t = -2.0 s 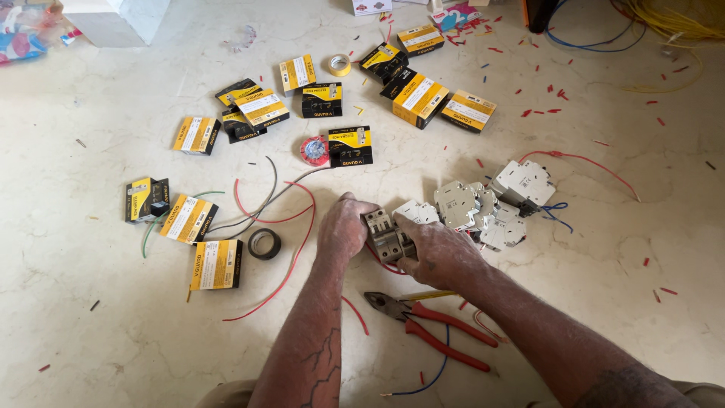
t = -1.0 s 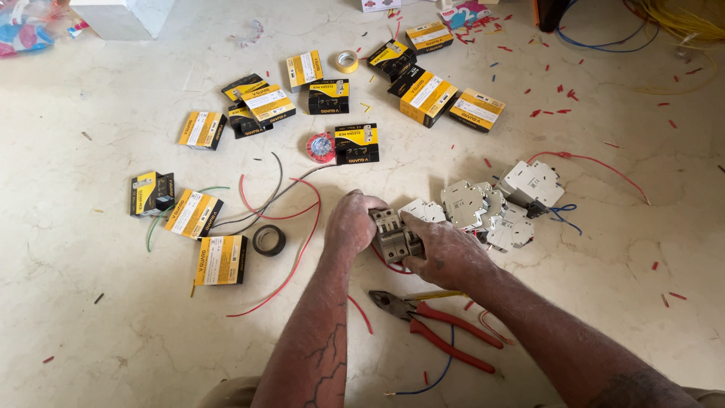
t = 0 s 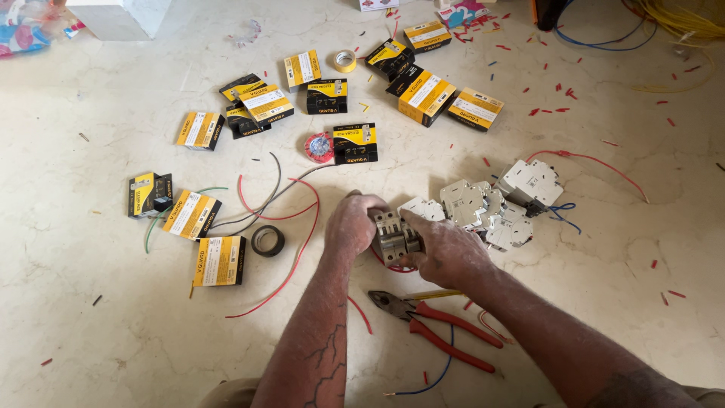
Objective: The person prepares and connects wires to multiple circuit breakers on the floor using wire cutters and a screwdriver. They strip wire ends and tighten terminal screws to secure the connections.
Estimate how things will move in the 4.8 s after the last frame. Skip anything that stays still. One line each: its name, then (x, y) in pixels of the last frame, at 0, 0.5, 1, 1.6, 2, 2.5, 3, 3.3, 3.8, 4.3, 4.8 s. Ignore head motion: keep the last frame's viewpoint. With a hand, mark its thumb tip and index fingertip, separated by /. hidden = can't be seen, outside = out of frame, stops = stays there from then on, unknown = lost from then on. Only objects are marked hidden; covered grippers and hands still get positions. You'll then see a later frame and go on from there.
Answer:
double-pole circuit breaker: (391, 237) (400, 223) (400, 223) hidden hidden hidden hidden hidden hidden hidden hidden
red-handled pliers: (424, 318) (424, 318) (454, 283) (457, 269) (448, 253) (450, 252) (466, 254) (462, 255) (456, 269) (437, 309) (453, 319)
red jumper wire: (393, 269) (379, 242) (401, 241) (397, 271) (396, 275) (402, 274) (418, 271) (427, 269) (418, 270) (409, 270) (399, 277)
left hand: (370, 219)/(384, 209) (363, 202)/(365, 207) (391, 203)/(396, 211) (398, 211)/(401, 212) (399, 216)/(397, 216) (406, 216)/(406, 214) (455, 249)/(413, 236) (452, 241)/(410, 241) (443, 225)/(428, 225) (395, 195)/(398, 194) (397, 197)/(393, 196)
right hand: (397, 266)/(405, 212) (432, 278)/(463, 251) (452, 300)/(483, 305) (437, 289)/(437, 281) (445, 277)/(453, 275) (448, 273)/(464, 271) (459, 270)/(470, 273) (467, 278)/(468, 278) (442, 267)/(435, 284) (450, 320)/(467, 318) (492, 339)/(493, 337)

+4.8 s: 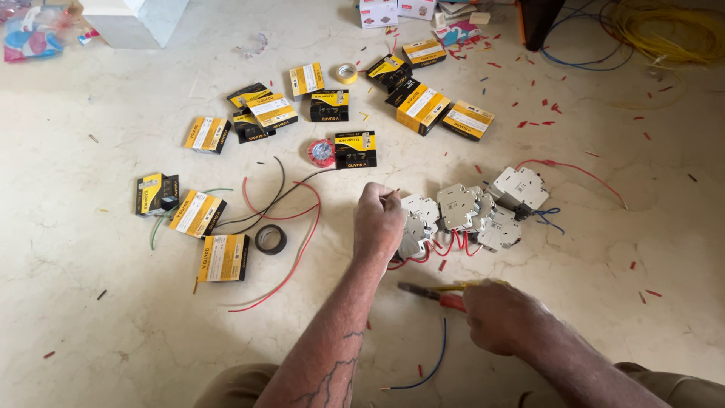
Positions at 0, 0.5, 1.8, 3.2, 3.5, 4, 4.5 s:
red-handled pliers: (446, 299) (409, 317) (423, 318) stops
yellow screwdriver: (455, 287) (455, 287) (446, 206) (465, 211) (447, 221) (453, 209) (437, 225)
red jumper wire: (397, 265) (397, 263) (422, 256) (423, 259) (426, 260) (421, 260) (419, 259)
left hand: (396, 193)/(392, 193) (416, 203)/(416, 205) (423, 224)/(433, 217) (421, 224)/(431, 219) (415, 224)/(426, 217) (425, 224)/(431, 220) (412, 223)/(425, 216)
right hand: (482, 325)/(483, 324) (432, 339)/(426, 301) (440, 223)/(443, 236) (440, 221)/(442, 232) (436, 229)/(450, 219) (443, 220)/(449, 222) (445, 225)/(444, 217)

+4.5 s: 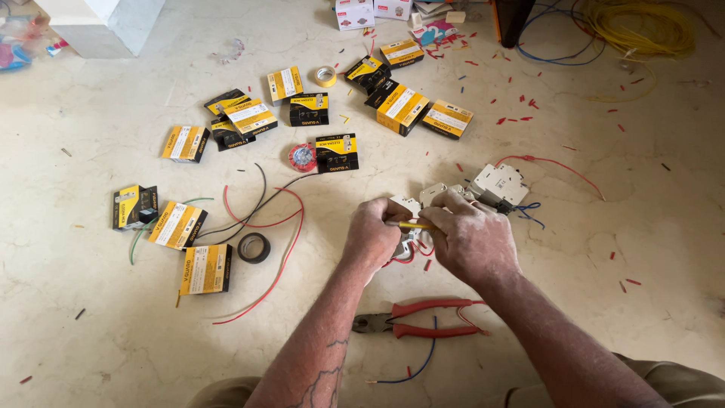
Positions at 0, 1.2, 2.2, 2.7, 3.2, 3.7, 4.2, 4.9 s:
double-pole circuit breaker: hidden hidden (351, 231) (351, 231) (351, 231) (351, 231) (355, 224) (376, 196)
yellow screwdriver: (419, 226) (458, 206) (464, 213) (461, 217) (460, 216) (450, 217) (462, 221) (439, 204)
red jumper wire: (403, 261) (404, 260) (408, 249) (405, 247) (419, 243) (380, 256) stops
left hand: (395, 224)/(408, 216) (403, 220)/(411, 214) (414, 222)/(416, 221) (414, 221)/(416, 221) (421, 224)/(422, 224) (379, 199)/(355, 195) (390, 231)/(350, 224) (381, 207)/(358, 178)
right hand: (427, 225)/(425, 217) (427, 222)/(427, 230) (430, 212)/(425, 219) (428, 215)/(423, 223) (430, 214)/(424, 220) (420, 223)/(418, 231) (446, 216)/(440, 207) (437, 212)/(440, 198)

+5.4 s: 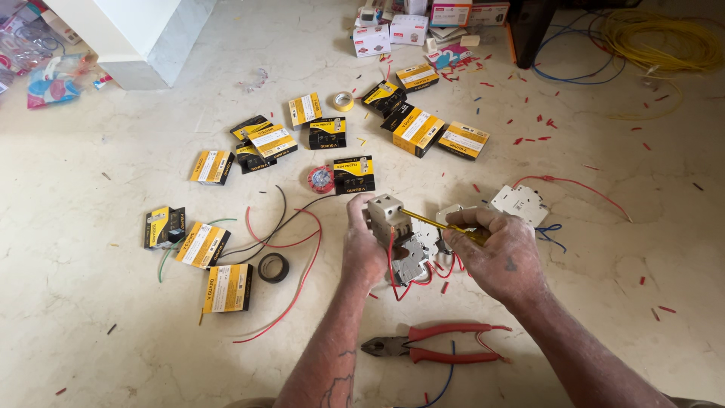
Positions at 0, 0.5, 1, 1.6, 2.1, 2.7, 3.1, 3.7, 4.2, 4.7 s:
yellow screwdriver: (446, 228) (439, 234) (442, 237) (444, 241) (445, 239) (446, 243) (446, 243) (444, 237) (441, 230) (450, 240)
left hand: (402, 231)/(372, 192) (397, 228)/(369, 187) (408, 240)/(388, 184) (398, 233)/(380, 183) (412, 246)/(394, 182) (414, 242)/(392, 180) (404, 239)/(393, 180) (393, 230)/(381, 181) (395, 236)/(379, 182) (396, 239)/(382, 182)
right hand: (449, 234)/(451, 221) (454, 239)/(457, 257) (455, 245)/(446, 263) (445, 251)/(447, 251) (459, 244)/(450, 266) (454, 251)/(454, 276) (455, 254)/(455, 272) (452, 235)/(447, 250) (457, 234)/(454, 239) (460, 236)/(455, 244)

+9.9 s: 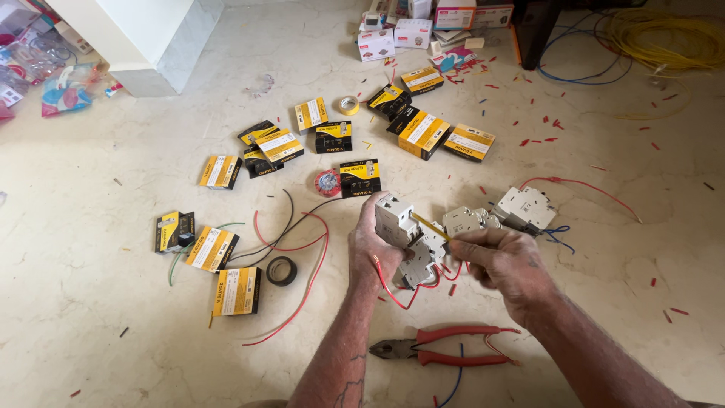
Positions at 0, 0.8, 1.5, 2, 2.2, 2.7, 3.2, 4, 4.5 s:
yellow screwdriver: (444, 236) (435, 255) (435, 239) (432, 242) (438, 248) (437, 252) (435, 255) (435, 259) (441, 261)
left hand: (410, 252)/(387, 193) (422, 239)/(398, 200) (428, 237)/(387, 204) (424, 236)/(390, 205) (418, 240)/(392, 206) (422, 246)/(393, 203) (419, 246)/(390, 206) (420, 250)/(396, 206) (416, 252)/(393, 208)
right hand: (457, 247)/(453, 248) (414, 280)/(426, 266) (442, 253)/(446, 242) (449, 252)/(447, 251) (451, 249)/(444, 255) (449, 252)/(440, 273) (438, 262)/(442, 268) (450, 261)/(443, 279) (440, 273)/(443, 277)

